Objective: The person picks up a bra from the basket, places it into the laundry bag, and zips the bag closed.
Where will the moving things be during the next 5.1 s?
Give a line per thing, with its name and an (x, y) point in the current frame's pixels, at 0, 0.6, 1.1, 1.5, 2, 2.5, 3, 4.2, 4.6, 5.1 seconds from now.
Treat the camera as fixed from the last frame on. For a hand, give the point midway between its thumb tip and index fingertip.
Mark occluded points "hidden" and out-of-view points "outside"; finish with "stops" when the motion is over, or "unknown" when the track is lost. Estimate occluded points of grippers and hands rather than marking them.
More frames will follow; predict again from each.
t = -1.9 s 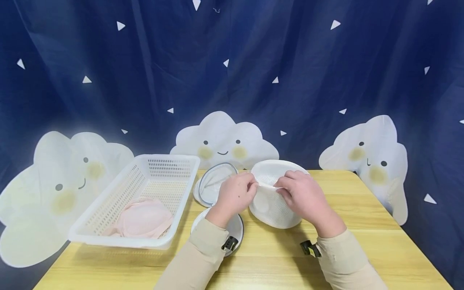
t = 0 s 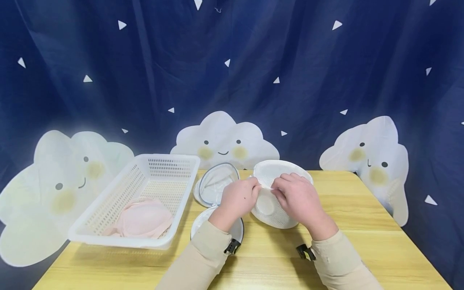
left hand: (258, 189) (255, 186) (258, 191) (262, 194) (259, 193) (253, 189) (249, 187) (243, 190) (221, 192) (174, 189)
right hand: (273, 192) (279, 191) (273, 191) (273, 192) (272, 193) (271, 195) (268, 196) (260, 198) (239, 210) (220, 198)

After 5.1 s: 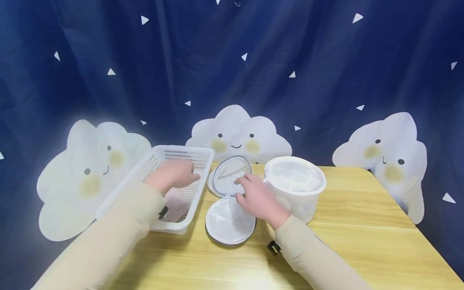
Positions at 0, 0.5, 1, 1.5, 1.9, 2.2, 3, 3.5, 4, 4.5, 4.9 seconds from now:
mesh laundry bag with grey zipper: (229, 182) (229, 182) (223, 178) (224, 180) (223, 180) (223, 181) (225, 190) (210, 183) (211, 177) (226, 178) (236, 182)
pink bra: (175, 206) (175, 206) (163, 206) (167, 197) (171, 190) (178, 168) (230, 151) (237, 167) (241, 172) (240, 175) (243, 170)
left hand: (191, 179) (171, 184) (168, 196) unknown
right hand: (235, 189) (239, 168) (245, 166) (249, 169) (248, 171) (247, 171) (245, 170) (248, 170) (251, 168) stops

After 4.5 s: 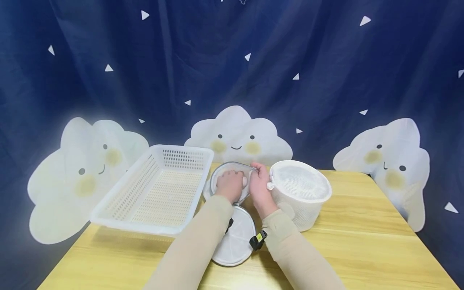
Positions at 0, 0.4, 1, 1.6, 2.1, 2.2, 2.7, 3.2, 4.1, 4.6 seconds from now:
mesh laundry bag with grey zipper: (231, 187) (237, 191) (239, 194) (240, 192) (244, 190) (245, 190) (247, 194) (248, 194) (246, 186) (245, 183)
left hand: (240, 181) (240, 176) (223, 175) (220, 167) (220, 171) (223, 173) (227, 181) (228, 209) (223, 182) (227, 173)
right hand: (251, 168) (253, 168) (258, 168) (259, 168) (268, 167) (267, 167) (266, 174) (265, 211) (258, 189) (263, 183)

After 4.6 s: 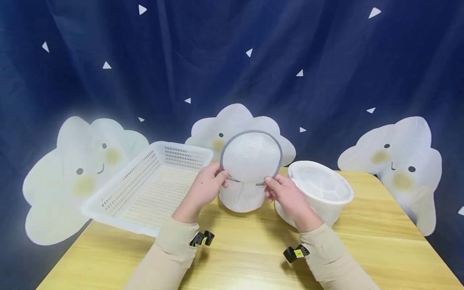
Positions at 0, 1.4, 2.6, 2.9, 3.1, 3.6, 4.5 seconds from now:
left hand: (227, 174) (237, 178) (249, 190) (250, 191) (250, 189) (241, 186) (239, 189)
right hand: (265, 184) (253, 190) (255, 188) (254, 190) (254, 191) (258, 190) (253, 189)

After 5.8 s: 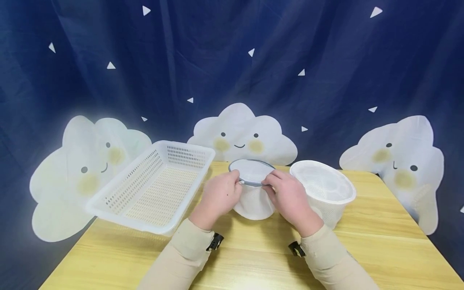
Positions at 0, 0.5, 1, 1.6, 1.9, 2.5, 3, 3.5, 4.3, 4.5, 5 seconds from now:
left hand: (235, 186) (235, 186) (240, 190) (245, 193) (242, 191) (236, 186) (241, 190) (245, 193) (232, 183) (233, 183) (238, 185)
right hand: (262, 187) (266, 185) (259, 189) (257, 192) (260, 190) (268, 186) (262, 188) (257, 190) (271, 183) (270, 183) (266, 184)

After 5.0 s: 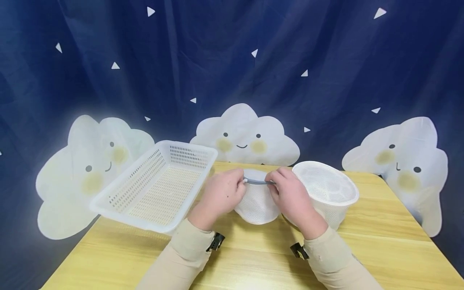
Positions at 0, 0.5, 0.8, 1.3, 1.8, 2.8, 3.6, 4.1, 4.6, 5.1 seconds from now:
left hand: (241, 185) (248, 192) (249, 193) (247, 190) (237, 185) (244, 190) (247, 192) (237, 186) (227, 180) (237, 185)
right hand: (268, 184) (265, 184) (259, 187) (261, 186) (271, 181) (264, 186) (259, 190) (265, 186) (272, 182) (271, 182)

